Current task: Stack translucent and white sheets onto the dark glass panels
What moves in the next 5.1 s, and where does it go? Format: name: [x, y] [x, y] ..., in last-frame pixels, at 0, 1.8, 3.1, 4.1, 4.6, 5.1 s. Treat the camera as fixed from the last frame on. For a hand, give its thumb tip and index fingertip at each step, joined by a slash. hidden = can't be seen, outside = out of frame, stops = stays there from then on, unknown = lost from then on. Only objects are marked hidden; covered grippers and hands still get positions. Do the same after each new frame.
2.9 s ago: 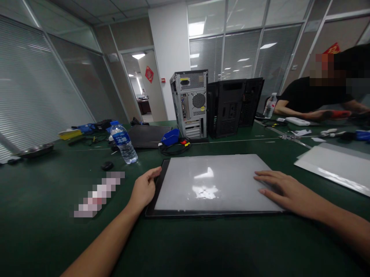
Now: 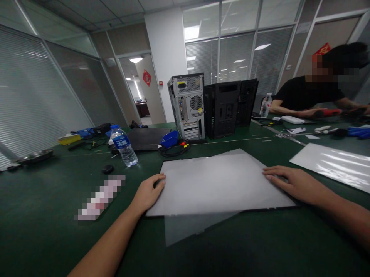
glossy translucent sheet: [338, 164] hidden [270, 179] [224, 184] [210, 184] [209, 183]

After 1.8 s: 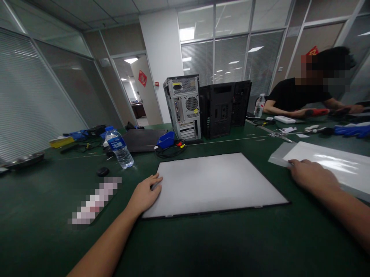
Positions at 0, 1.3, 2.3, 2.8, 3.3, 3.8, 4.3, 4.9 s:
glossy translucent sheet: hidden [262, 177] [218, 183] [205, 183] stops
opaque white sheet: hidden [319, 159] [319, 159] [319, 159] [319, 159] [305, 158] [278, 171] [234, 181]

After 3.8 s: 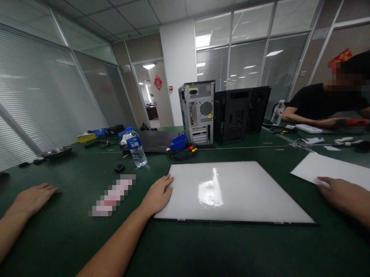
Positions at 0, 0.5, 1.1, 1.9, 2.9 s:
opaque white sheet: [338, 174] [310, 187] [258, 192] [218, 190] [220, 191]
right hand: [316, 183]/[315, 184] [280, 191]/[269, 176] [270, 201]/[257, 187] [262, 203]/[254, 190] [269, 205]/[260, 183]

